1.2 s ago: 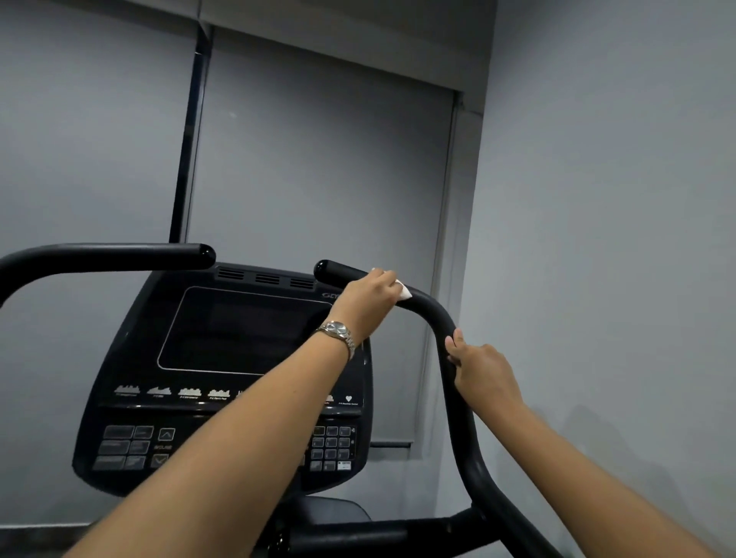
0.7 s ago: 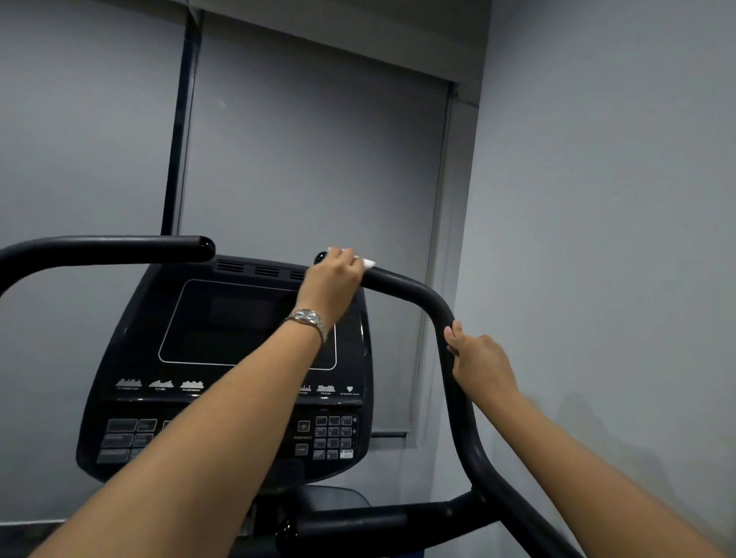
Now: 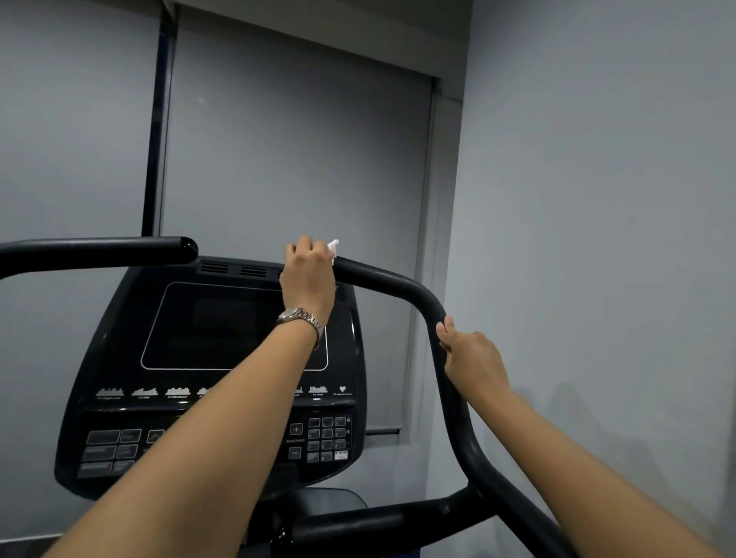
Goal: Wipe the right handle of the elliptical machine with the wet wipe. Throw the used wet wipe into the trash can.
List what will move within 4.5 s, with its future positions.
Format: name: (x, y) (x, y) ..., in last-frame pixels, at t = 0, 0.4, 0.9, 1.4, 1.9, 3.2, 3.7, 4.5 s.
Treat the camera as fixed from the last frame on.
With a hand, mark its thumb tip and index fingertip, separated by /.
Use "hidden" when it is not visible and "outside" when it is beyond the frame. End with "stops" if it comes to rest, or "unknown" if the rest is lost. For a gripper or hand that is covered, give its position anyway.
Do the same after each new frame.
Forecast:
white wet wipe: (331, 249) (316, 250) (365, 278) (369, 258) (407, 280) outside outside outside
left hand: (328, 245)/(319, 252) (319, 249)/(309, 254) (375, 274)/(366, 282) (360, 250)/(352, 256) (387, 270)/(393, 272) outside outside outside
right hand: (462, 349)/(442, 319) (460, 347)/(443, 316) (461, 345)/(444, 316) (464, 350)/(442, 317) (460, 346)/(444, 311) outside outside outside

